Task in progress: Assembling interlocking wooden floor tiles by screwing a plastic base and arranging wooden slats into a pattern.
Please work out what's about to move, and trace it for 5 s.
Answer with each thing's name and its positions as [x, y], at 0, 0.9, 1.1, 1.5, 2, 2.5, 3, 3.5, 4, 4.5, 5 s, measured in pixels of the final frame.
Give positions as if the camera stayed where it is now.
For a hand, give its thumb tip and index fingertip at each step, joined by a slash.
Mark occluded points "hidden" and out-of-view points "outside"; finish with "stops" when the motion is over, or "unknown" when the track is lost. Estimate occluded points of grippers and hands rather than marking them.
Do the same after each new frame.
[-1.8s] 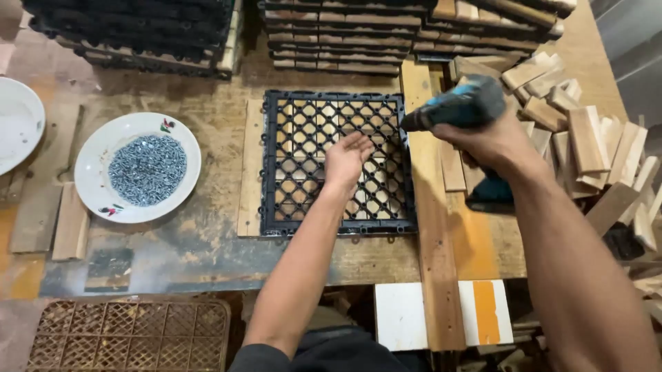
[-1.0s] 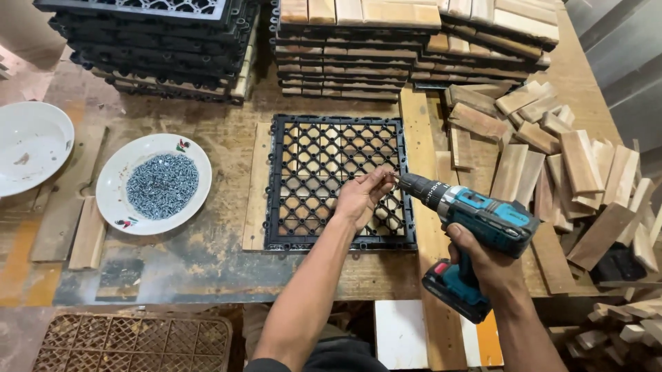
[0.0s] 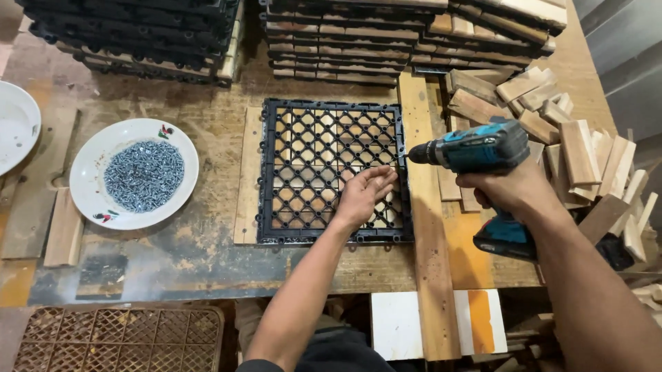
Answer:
teal and black cordless drill: [486, 157] [449, 126] [440, 137] [487, 195] [485, 227] [475, 231] [492, 212] [478, 170] [453, 145] [441, 152] [455, 138]
left hand: [381, 180]/[390, 170] [384, 173]/[383, 171] [391, 171]/[389, 173] [386, 162]/[382, 160] [384, 158]/[387, 172] [383, 156]/[389, 170] [391, 166]/[396, 183] [413, 201]/[373, 152] [413, 201]/[371, 153] [272, 154]/[261, 143] [168, 185]/[162, 169]
right hand: [461, 184]/[471, 183] [445, 163]/[446, 146] [428, 187]/[449, 167] [438, 213]/[461, 231] [443, 234]/[455, 258] [439, 235]/[452, 226] [471, 226]/[482, 191] [461, 201]/[467, 193] [451, 181]/[449, 165] [453, 184]/[440, 154] [455, 170]/[474, 164]

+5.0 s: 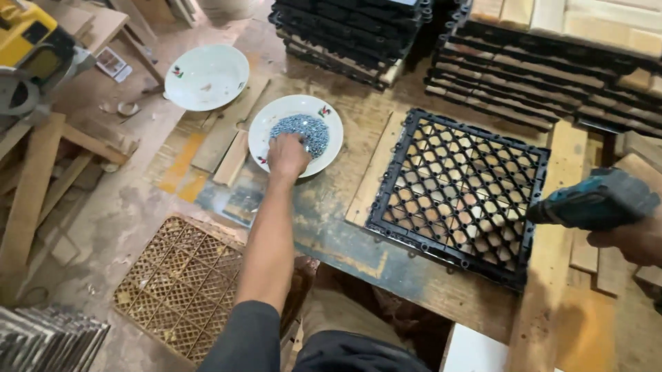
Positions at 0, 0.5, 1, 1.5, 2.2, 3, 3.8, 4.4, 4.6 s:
teal and black cordless drill: [602, 204] [602, 207] [603, 216] [639, 257] [620, 324] outside [621, 263] [638, 313] [627, 309]
handful of small silver screws: hidden hidden [307, 130] [469, 212] [498, 230] hidden hidden hidden hidden
left hand: [304, 154]/[304, 140] [293, 118]/[295, 128] [310, 117]/[315, 117] [481, 196]/[486, 200] [515, 200]/[516, 214] [500, 204]/[498, 220] [496, 210]/[500, 221] [503, 215]/[505, 224] [506, 216]/[507, 225]
right hand: [589, 238]/[619, 239] [588, 242]/[603, 207] [587, 249]/[609, 243] [597, 267]/[615, 271] [575, 295]/[580, 338] [614, 326]/[639, 340] [608, 297]/[608, 281] [604, 328]/[614, 298] [594, 323]/[612, 301]

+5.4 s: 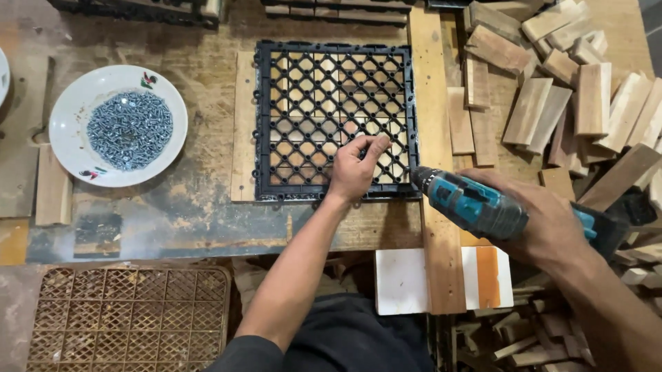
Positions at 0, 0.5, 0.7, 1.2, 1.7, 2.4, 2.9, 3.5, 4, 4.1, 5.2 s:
teal and black cordless drill: [478, 207] [468, 163] [469, 153] [484, 187] [488, 212] [499, 195] [470, 163] [433, 151] [473, 209] [467, 209] [470, 198]
handful of small silver screws: hidden hidden hidden hidden [369, 182] [347, 176] [340, 168] [339, 174] [339, 180] [340, 179] [330, 187]
left hand: [384, 139]/[390, 146] [382, 141]/[388, 147] [381, 141]/[386, 147] [372, 135]/[378, 129] [375, 147]/[385, 156] [345, 160]/[360, 156] [346, 147]/[353, 139] [352, 142]/[355, 142] [344, 146]/[351, 152] [344, 147]/[351, 155] [330, 146]/[352, 169]
right hand: [479, 215]/[466, 167] [474, 186]/[478, 184] [477, 184]/[473, 171] [472, 215]/[487, 152] [463, 226]/[479, 197] [473, 215]/[481, 188] [454, 199]/[462, 124] [442, 186]/[435, 164] [440, 226]/[454, 197] [431, 224]/[445, 199] [452, 220]/[450, 195]

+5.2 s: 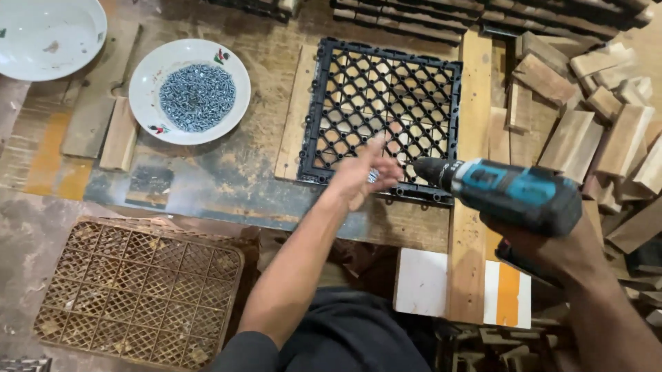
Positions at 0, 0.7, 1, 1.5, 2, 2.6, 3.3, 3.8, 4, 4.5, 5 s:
teal and black cordless drill: [511, 200] [468, 158] [452, 148] [453, 179] [486, 209] [476, 183] [429, 142] [441, 180] [474, 192] [446, 203] [411, 155]
handful of small silver screws: [372, 176] [363, 172] [359, 171] [352, 168] [362, 181] [332, 173] [335, 174] [337, 175] [338, 176] [336, 179] [290, 175]
left hand: [380, 136]/[395, 162] [365, 132]/[370, 133] [368, 133]/[373, 134] [362, 144]/[366, 146] [371, 151]/[375, 157] [335, 163]/[346, 150] [343, 146]/[346, 142] [340, 144]/[345, 156] [341, 141]/[350, 149] [347, 151]/[357, 155] [290, 156]/[298, 145]
right hand: [489, 220]/[490, 197] [458, 192]/[449, 148] [459, 183]/[451, 159] [447, 211]/[443, 175] [455, 222]/[466, 190] [453, 211]/[455, 162] [427, 180]/[419, 147] [434, 201]/[432, 170] [441, 213]/[455, 162] [437, 221]/[427, 170] [392, 188]/[389, 140]

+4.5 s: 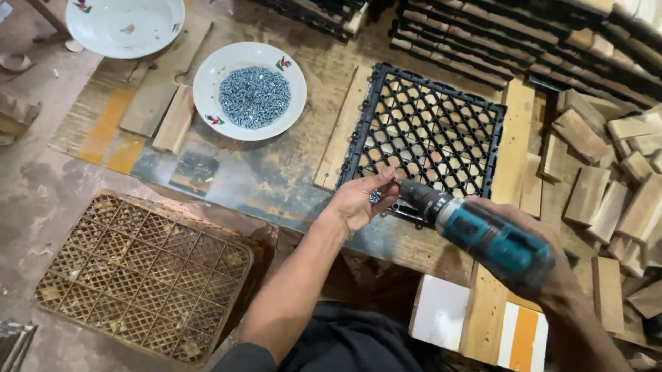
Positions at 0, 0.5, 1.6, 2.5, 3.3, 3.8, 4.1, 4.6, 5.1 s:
teal and black cordless drill: [488, 238] [461, 186] [419, 167] [457, 208] [429, 116] [414, 103] [411, 124] [463, 167] [454, 173]
handful of small silver screws: [374, 196] [331, 184] hidden [354, 179] hidden hidden [331, 151] [345, 151] [354, 155]
left hand: [392, 172]/[398, 177] [335, 167]/[342, 158] [358, 139]/[357, 139] [369, 152]/[372, 161] [372, 166]/[358, 126] [375, 165]/[362, 126] [337, 144]/[338, 138] [354, 119]/[358, 129] [368, 125]/[371, 136]
right hand: [475, 254]/[473, 203] [438, 215]/[439, 168] [424, 192]/[420, 182] [449, 217]/[441, 172] [427, 150]/[421, 119] [425, 141]/[417, 119] [401, 170]/[419, 141] [416, 201]/[425, 162] [437, 187]/[438, 143]

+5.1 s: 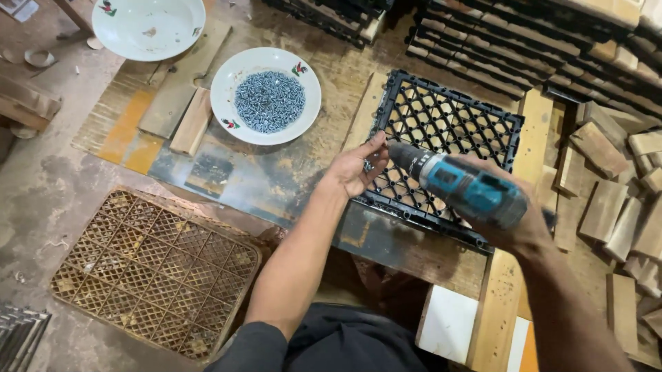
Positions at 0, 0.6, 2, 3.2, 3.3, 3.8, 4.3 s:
teal and black cordless drill: [469, 189] [460, 118] [489, 153] [466, 89] [457, 83] [442, 55] [441, 77]
handful of small silver screws: [367, 165] [357, 161] [367, 151] hidden hidden hidden hidden
left hand: [382, 136]/[384, 147] [365, 140]/[368, 140] [376, 125]/[381, 128] [384, 140]/[389, 140] [382, 140]/[389, 138] [386, 143]/[390, 137] [378, 126]/[383, 128]
right hand: [450, 203]/[453, 159] [446, 154]/[450, 134] [466, 151]/[475, 150] [436, 102]/[455, 98] [430, 100]/[448, 92] [411, 83]/[424, 65] [414, 108]/[431, 83]

